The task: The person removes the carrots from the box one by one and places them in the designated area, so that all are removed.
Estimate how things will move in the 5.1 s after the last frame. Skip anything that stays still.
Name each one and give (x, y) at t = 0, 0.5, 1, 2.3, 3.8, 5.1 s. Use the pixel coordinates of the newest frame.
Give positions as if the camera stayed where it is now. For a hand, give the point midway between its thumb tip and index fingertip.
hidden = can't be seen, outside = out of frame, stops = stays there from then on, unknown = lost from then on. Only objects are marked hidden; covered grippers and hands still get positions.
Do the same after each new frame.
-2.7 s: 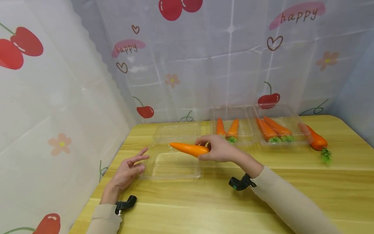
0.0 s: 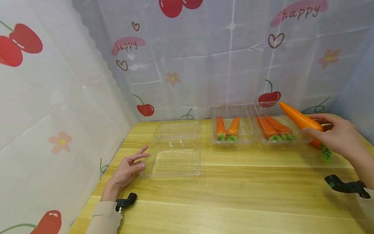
large orange toy carrot: (303, 120) (321, 117) (330, 126) (327, 133) stops
right hand: (308, 122) (330, 120) (343, 128) (342, 133) (289, 124) (208, 154)

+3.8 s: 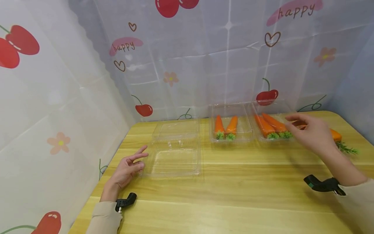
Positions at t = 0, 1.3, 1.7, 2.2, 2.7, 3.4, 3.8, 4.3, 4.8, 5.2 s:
empty clear plastic clamshell box: (173, 148) (173, 148) (173, 148) (168, 149) (158, 149) (148, 148) (142, 148) (139, 148) stops
left hand: (148, 160) (147, 160) (146, 160) (140, 159) (131, 157) (119, 154) (113, 153) (108, 154) (101, 154) (97, 152)
right hand: (286, 122) (207, 153) (200, 153) (193, 155) (182, 154) (169, 153) (162, 152) (158, 152) stops

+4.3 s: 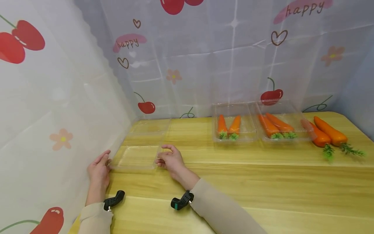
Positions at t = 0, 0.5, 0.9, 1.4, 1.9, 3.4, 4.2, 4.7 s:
left hand: (110, 151) (104, 151) (100, 149) (112, 144) (119, 141) (176, 146) (204, 142) (210, 139)
right hand: (160, 150) (157, 151) (158, 151) (169, 151) (185, 156) (223, 160) (232, 144) (234, 140)

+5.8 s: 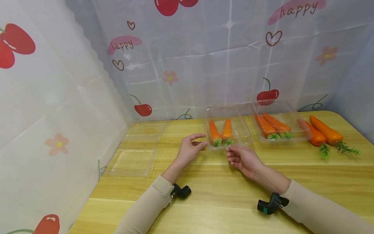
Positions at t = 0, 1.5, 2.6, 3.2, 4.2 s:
clear plastic clamshell box with two carrots: (227, 128) (223, 138) (220, 142) (216, 140) (215, 140)
left hand: (209, 139) (202, 138) (193, 145) (191, 150) (190, 152)
right hand: (230, 148) (240, 157) (247, 151) (246, 146) (247, 152)

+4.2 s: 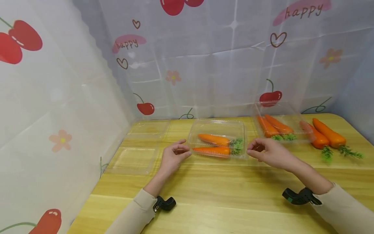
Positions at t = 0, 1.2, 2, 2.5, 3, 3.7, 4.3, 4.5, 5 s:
clear plastic clamshell box with two carrots: (217, 140) (218, 143) (218, 147) (218, 148) (219, 147) (220, 147) (220, 142) stops
left hand: (192, 151) (193, 157) (192, 162) (193, 162) (192, 159) (192, 156) (192, 152) stops
right hand: (249, 153) (250, 161) (250, 165) (250, 165) (253, 160) (254, 134) (250, 110) (249, 107) (246, 104)

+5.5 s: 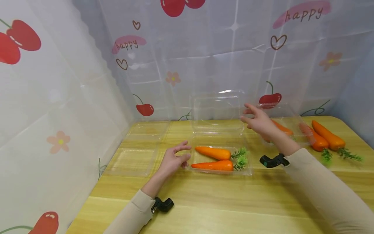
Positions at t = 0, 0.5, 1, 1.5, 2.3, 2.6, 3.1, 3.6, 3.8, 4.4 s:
clear plastic clamshell box with two carrots: (219, 144) (219, 148) (218, 150) stops
right hand: (243, 110) (241, 121) (240, 128) (239, 132) (237, 130) (236, 128) (228, 130) (217, 137) (214, 141) (211, 148)

